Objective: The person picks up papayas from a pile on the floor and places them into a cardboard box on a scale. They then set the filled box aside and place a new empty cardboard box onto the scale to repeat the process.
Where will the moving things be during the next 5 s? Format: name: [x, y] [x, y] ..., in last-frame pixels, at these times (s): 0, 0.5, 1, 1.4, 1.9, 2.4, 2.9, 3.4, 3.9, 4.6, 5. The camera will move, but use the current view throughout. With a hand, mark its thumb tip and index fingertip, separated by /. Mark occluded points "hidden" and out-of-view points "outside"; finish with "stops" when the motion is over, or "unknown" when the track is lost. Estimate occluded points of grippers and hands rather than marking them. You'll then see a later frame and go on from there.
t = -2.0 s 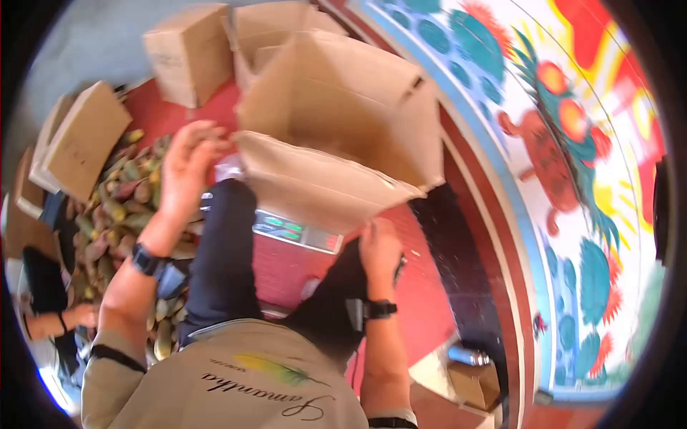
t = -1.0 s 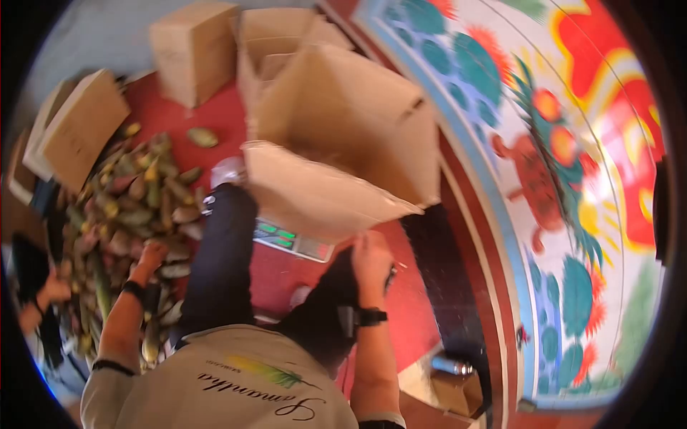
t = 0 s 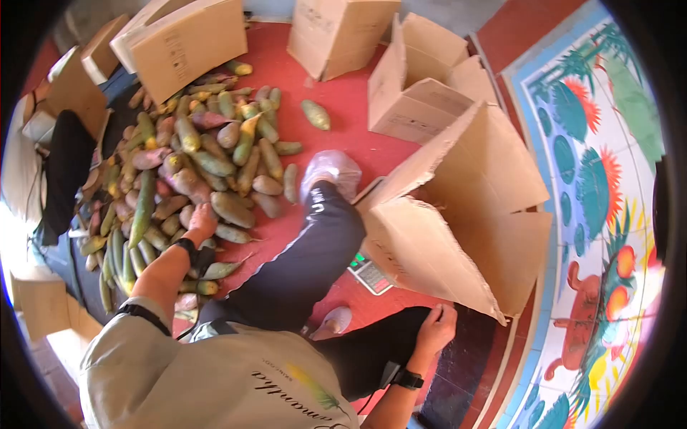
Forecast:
large green-brown papaya: [232, 209] [232, 209] [235, 194] [237, 181] [242, 162] [427, 141] hidden hidden hidden [445, 205] [445, 205]
left hand: [213, 221]/[208, 204] [211, 204]/[210, 184] [215, 213]/[211, 202] [227, 223]/[224, 215] [219, 177]/[218, 163] [456, 190]/[452, 151] [450, 226]/[473, 205] [238, 203]/[249, 190] [225, 203]/[235, 192] [224, 222]/[230, 216] [219, 222]/[224, 217]

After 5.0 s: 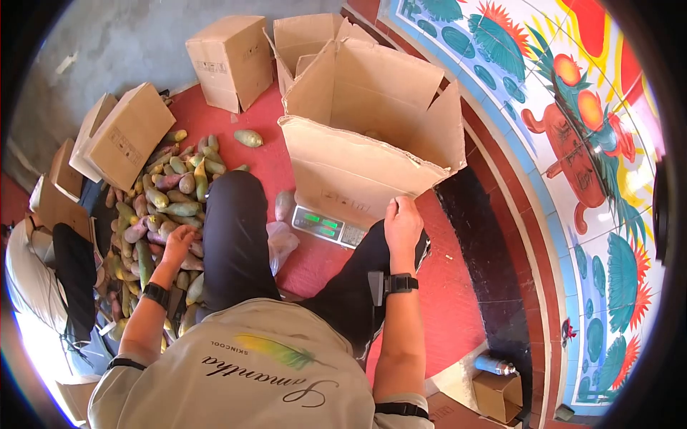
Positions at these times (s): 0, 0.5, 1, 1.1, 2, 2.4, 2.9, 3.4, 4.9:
reddish papaya: hidden hidden hidden hidden hidden [255, 286] [255, 286] [259, 286] [217, 280]
left hand: [192, 234]/[195, 230] [191, 228]/[195, 225] [190, 235]/[194, 231] [190, 236]/[194, 232] [223, 289]/[223, 287] [240, 287]/[240, 286] [247, 299]/[249, 292] [253, 304]/[249, 296] [214, 293]/[206, 280]

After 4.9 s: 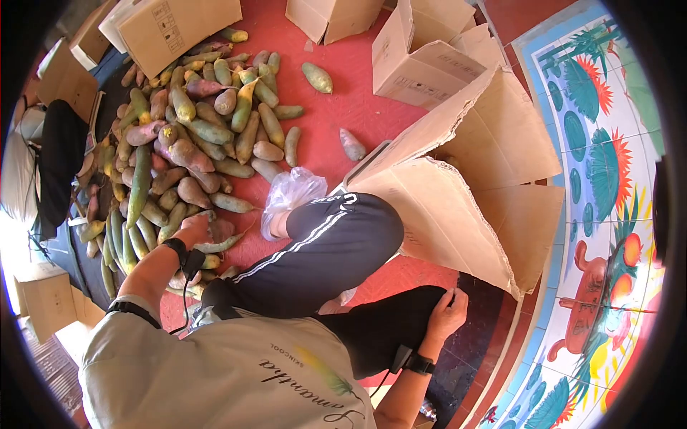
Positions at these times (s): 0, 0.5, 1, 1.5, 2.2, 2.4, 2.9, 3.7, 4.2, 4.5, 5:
left hand: [211, 243]/[205, 223] [206, 229]/[205, 220] [207, 235]/[202, 225] [210, 231]/[207, 223] [251, 193]/[251, 188] [259, 194]/[260, 188] [264, 196]/[265, 190] [238, 204]/[238, 198] [231, 207]/[231, 203] [246, 214]/[247, 214] [216, 225]/[214, 223]

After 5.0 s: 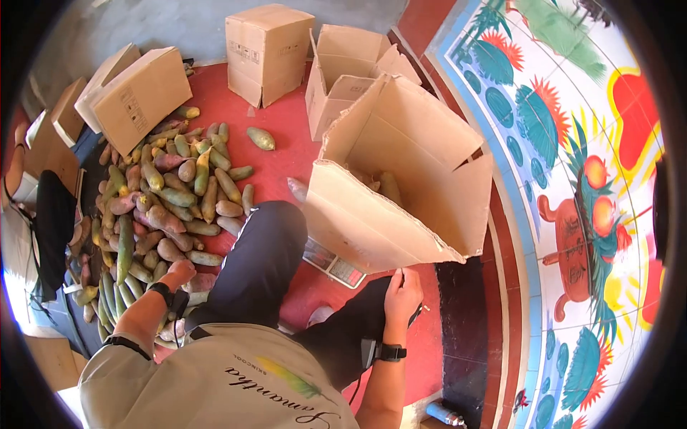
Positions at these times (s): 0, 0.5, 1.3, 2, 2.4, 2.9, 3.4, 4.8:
small green papaya: hidden [175, 279] [175, 279] [187, 259] hidden hidden hidden [195, 191]
left hand: [193, 275]/[191, 274] [190, 292]/[185, 275] [202, 286]/[186, 278] [190, 250]/[186, 246] [203, 267]/[201, 272] [201, 271]/[200, 274] [190, 259]/[192, 258] [198, 196]/[194, 182]

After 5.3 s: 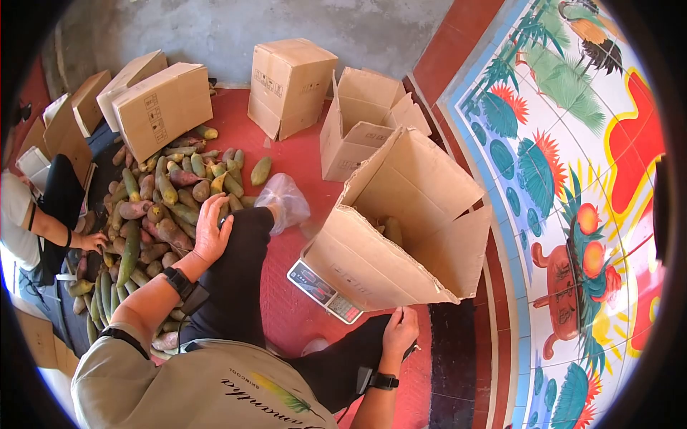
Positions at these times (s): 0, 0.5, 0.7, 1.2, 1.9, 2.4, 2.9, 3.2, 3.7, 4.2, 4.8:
small green papaya: [222, 210] hidden hidden hidden [294, 205] [299, 218] [311, 226] [309, 223] hidden hidden hidden
left hand: [230, 218]/[226, 198] [254, 229]/[253, 206] [253, 229]/[254, 205] [265, 224]/[267, 204] [286, 227]/[289, 208] [294, 226]/[299, 207] [307, 228]/[313, 210] [305, 228]/[310, 207] unknown
right hand: [401, 308]/[403, 308] [400, 309]/[401, 310] [397, 309]/[399, 311] [409, 315]/[410, 315] outside outside outside outside unknown

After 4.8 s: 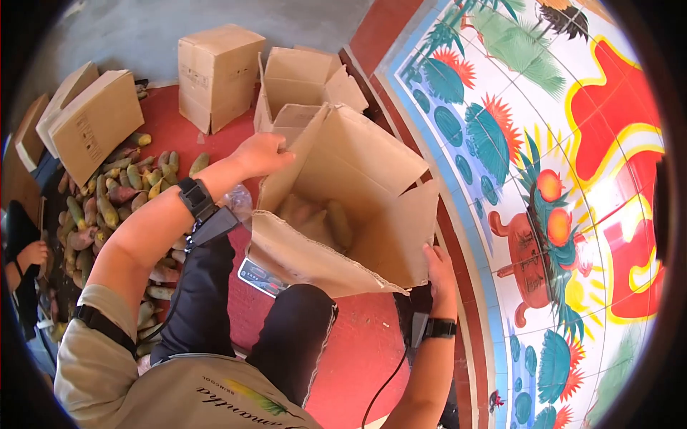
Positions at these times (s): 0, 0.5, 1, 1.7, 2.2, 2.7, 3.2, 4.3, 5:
large open cardboard box with papayas: [341, 206] [339, 206] [344, 215] [413, 337] [385, 416] [384, 423] stops
empty cardboard box with printed symbols: hidden hidden outside outside outside outside outside outside [347, 195]
left hand: [290, 157]/[276, 154] [288, 164]/[274, 165] [286, 175]/[274, 179] [423, 307]/[411, 302] [398, 397]/[388, 393] [331, 246]/[330, 245] [260, 229]/[262, 224] [252, 238]/[253, 232] [237, 231]/[239, 214]
right hand: [427, 246]/[422, 252] [415, 249]/[410, 254] [419, 288]/[416, 295] [443, 425]/outside outside outside outside unknown

